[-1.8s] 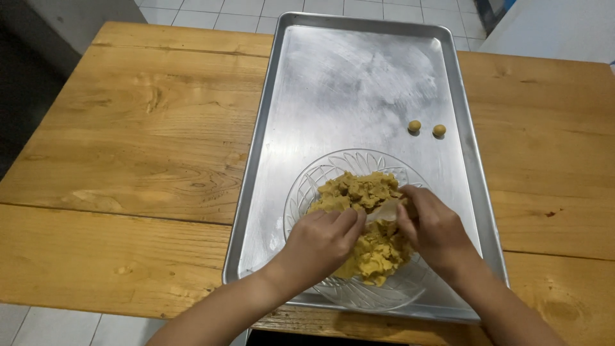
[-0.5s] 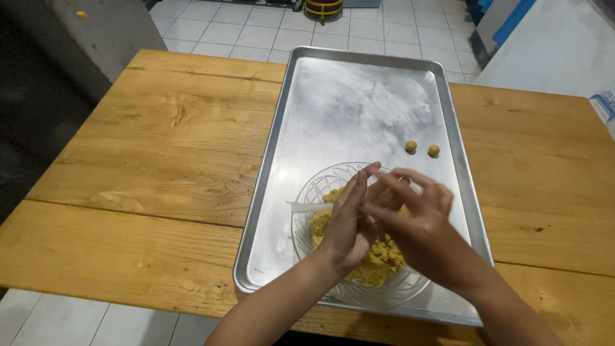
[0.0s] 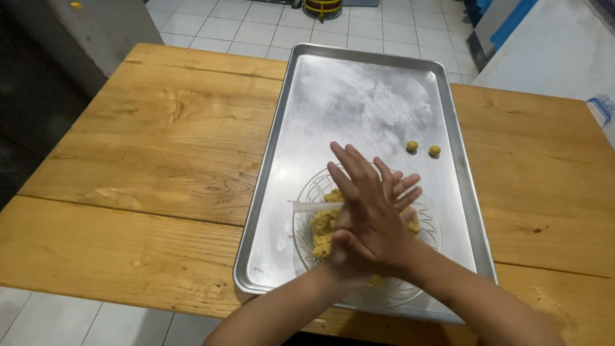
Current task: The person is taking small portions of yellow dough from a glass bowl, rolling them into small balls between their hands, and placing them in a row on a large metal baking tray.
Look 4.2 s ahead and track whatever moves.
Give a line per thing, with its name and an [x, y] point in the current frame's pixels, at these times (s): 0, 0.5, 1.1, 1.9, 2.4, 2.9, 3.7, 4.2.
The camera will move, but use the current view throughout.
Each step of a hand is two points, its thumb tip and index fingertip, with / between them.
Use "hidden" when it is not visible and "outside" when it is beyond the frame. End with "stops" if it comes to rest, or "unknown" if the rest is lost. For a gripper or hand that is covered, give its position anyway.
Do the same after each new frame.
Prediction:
left hand: [382, 202]/[398, 171] [369, 187]/[406, 175] [360, 189]/[400, 171] [352, 184]/[393, 169] [351, 189]/[398, 172] [366, 201]/[407, 189] [344, 193]/[390, 172] [357, 193]/[396, 168]
right hand: [333, 239]/[329, 172] [339, 243]/[319, 177] [312, 286]/[297, 211] [334, 265]/[311, 204] [332, 273]/[316, 204] [328, 274]/[311, 207] [334, 271]/[313, 207] [332, 285]/[306, 214]

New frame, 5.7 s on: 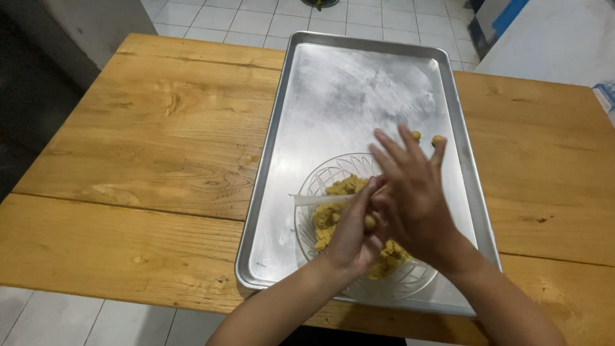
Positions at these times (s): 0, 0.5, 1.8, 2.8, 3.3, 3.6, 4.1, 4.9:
yellow dough ball: [369, 223] [372, 210] [416, 211] [414, 218] stops
left hand: [384, 204]/[395, 181] [360, 171]/[402, 164] [407, 208]/[414, 177] [409, 216]/[414, 183] [411, 219]/[415, 185] [404, 211]/[418, 187] stops
right hand: [371, 197]/[372, 153] [369, 226]/[374, 198] [406, 218]/[409, 194] [402, 225]/[404, 201] [403, 229]/[405, 198] [405, 227]/[407, 201] [404, 225]/[406, 203] [401, 230]/[407, 194]

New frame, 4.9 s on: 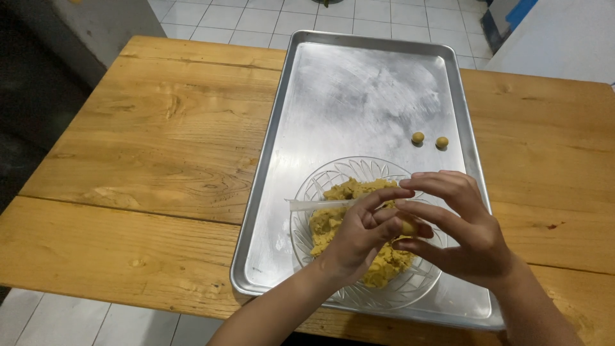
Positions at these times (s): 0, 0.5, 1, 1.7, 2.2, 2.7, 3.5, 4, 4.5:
yellow dough ball: [406, 226] [439, 147] [396, 131] stops
left hand: [400, 224]/[413, 194] [388, 197]/[398, 184] [402, 208]/[416, 209] [400, 212]/[411, 211] [402, 212]/[411, 210] [403, 214]/[412, 211] [410, 226]/[420, 222] stops
right hand: [394, 241]/[400, 205] [430, 162]/[429, 139] [395, 131]/[393, 132] [402, 123]/[397, 118] [390, 140]/[387, 132] [417, 111]/[411, 101] [440, 146]/[436, 138] [435, 144]/[432, 127] [420, 141]/[413, 135]

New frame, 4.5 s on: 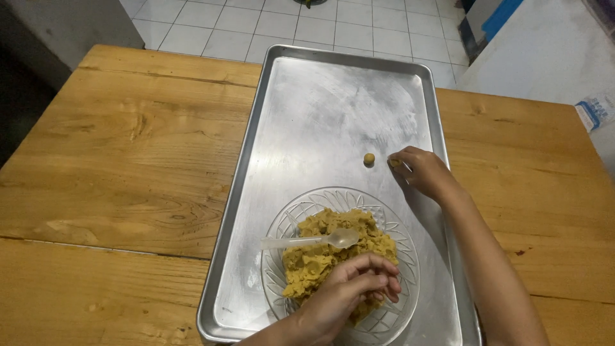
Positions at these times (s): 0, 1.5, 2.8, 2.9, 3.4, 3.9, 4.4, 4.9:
translucent plastic spoon: [314, 240] [333, 237] [330, 210] [329, 208] [330, 207] [327, 204] [332, 205] [334, 207]
left hand: [387, 278]/[397, 273] [306, 249]/[308, 235] [319, 235]/[321, 220] [317, 233]/[319, 219] [317, 233]/[320, 219] [316, 229]/[317, 214] [319, 230]/[321, 217] [320, 231]/[322, 216]
right hand: [397, 168]/[391, 161] [381, 242]/[365, 228] [336, 243]/[333, 234] [337, 240]/[334, 233] [334, 248]/[330, 238] [361, 255]/[346, 233] [373, 245]/[359, 233] [371, 255]/[360, 246]

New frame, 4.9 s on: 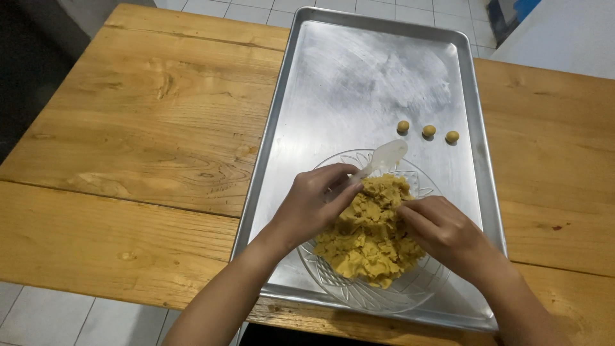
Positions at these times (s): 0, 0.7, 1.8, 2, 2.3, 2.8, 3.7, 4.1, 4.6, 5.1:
translucent plastic spoon: [376, 162] [378, 183] [397, 216] [399, 218] [397, 218] [398, 217] [404, 217] [403, 215] [401, 213] [383, 177]
small lump of yellow dough: hidden [430, 193] [417, 209] [415, 216] [416, 214] [418, 211] [429, 210] [423, 210] [420, 208] [400, 169]
left hand: [362, 186]/[363, 172] [361, 203]/[365, 192] [376, 223]/[387, 214] [377, 224]/[392, 213] [378, 224]/[393, 212] [376, 223]/[393, 210] [376, 223]/[398, 212] [373, 219]/[396, 207] [380, 221]/[393, 209] [362, 200]/[369, 179]
right hand: [406, 220]/[396, 209] [431, 202]/[433, 186] [426, 198]/[403, 186] [425, 207]/[401, 200] [427, 204]/[403, 202] [420, 210]/[404, 203] [410, 219]/[405, 212] [449, 206]/[406, 201] [439, 201]/[406, 199] [411, 221]/[402, 211]

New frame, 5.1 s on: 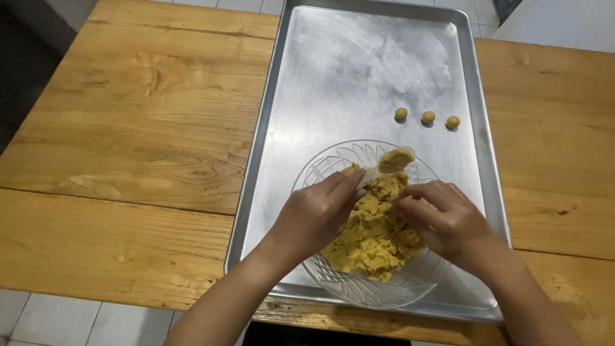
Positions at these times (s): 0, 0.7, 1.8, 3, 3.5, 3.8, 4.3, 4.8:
translucent plastic spoon: [378, 170] [374, 172] [389, 198] [394, 199] [394, 198] [384, 181] [384, 182] [385, 188]
small lump of yellow dough: [395, 161] [391, 163] [412, 191] [420, 191] [419, 190] [405, 171] [405, 173] [404, 179]
left hand: [357, 195]/[363, 173] [356, 191]/[362, 174] [370, 211]/[374, 200] [364, 207]/[380, 197] [365, 210]/[382, 196] [363, 199]/[368, 183] [363, 200]/[368, 185] [365, 204]/[369, 193]
right hand: [409, 214]/[400, 204] [408, 205]/[399, 197] [425, 189]/[433, 181] [445, 193]/[429, 170] [442, 186]/[434, 178] [432, 188]/[419, 190] [433, 192]/[423, 196] [432, 189]/[421, 190]

